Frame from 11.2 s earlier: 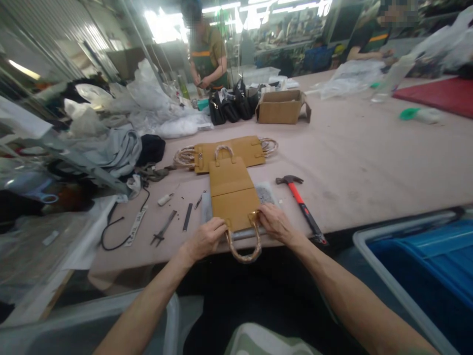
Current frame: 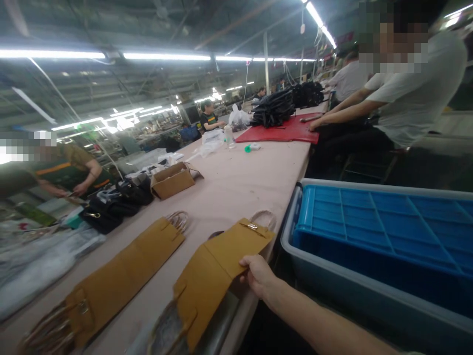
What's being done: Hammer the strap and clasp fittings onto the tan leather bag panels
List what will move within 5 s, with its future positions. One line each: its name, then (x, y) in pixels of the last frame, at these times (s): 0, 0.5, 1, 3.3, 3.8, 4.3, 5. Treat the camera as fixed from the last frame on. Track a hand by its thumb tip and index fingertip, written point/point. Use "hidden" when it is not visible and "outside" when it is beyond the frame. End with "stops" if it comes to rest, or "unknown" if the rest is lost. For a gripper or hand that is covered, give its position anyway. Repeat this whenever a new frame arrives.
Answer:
tan leather bag panel with handles: (219, 268) (221, 299) (217, 326) hidden hidden hidden hidden
right hand: (237, 259)/(237, 254) (248, 273)/(241, 275) (244, 280)/(241, 272) unknown

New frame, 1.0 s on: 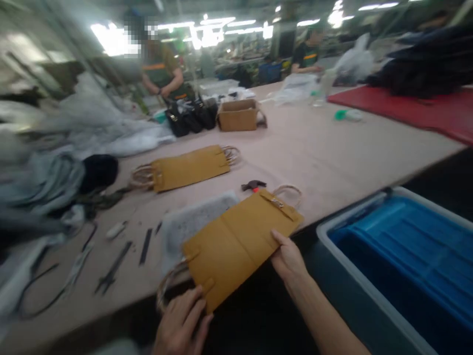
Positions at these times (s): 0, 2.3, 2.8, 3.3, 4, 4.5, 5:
tan leather bag panel with handles: (236, 242) outside hidden hidden hidden hidden hidden
tan leather bag panel with handles: (190, 168) (190, 168) (190, 168) (190, 168) (187, 168) (189, 188) (190, 213)
right hand: (271, 231)/(270, 224) outside (168, 271)/(163, 261) (222, 219)/(221, 209) (224, 224)/(220, 210) (220, 220)/(220, 208) (221, 215)/(220, 209)

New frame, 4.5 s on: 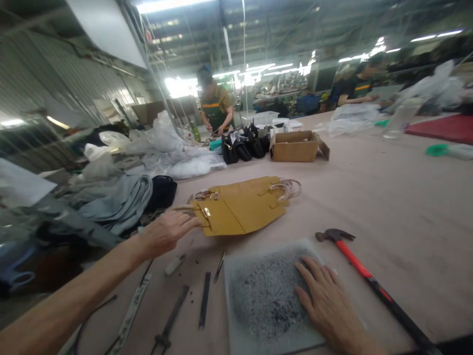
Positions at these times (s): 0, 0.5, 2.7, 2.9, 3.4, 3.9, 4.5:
tan leather bag panel with handles: (250, 227) (254, 264) (269, 267) (261, 269) stops
right hand: (298, 285)/(294, 266) (307, 283)/(297, 269) (304, 323)/(295, 318) (303, 319)/(291, 313) (309, 317)/(295, 297) (311, 332)/(295, 323) (301, 342)/(286, 334)

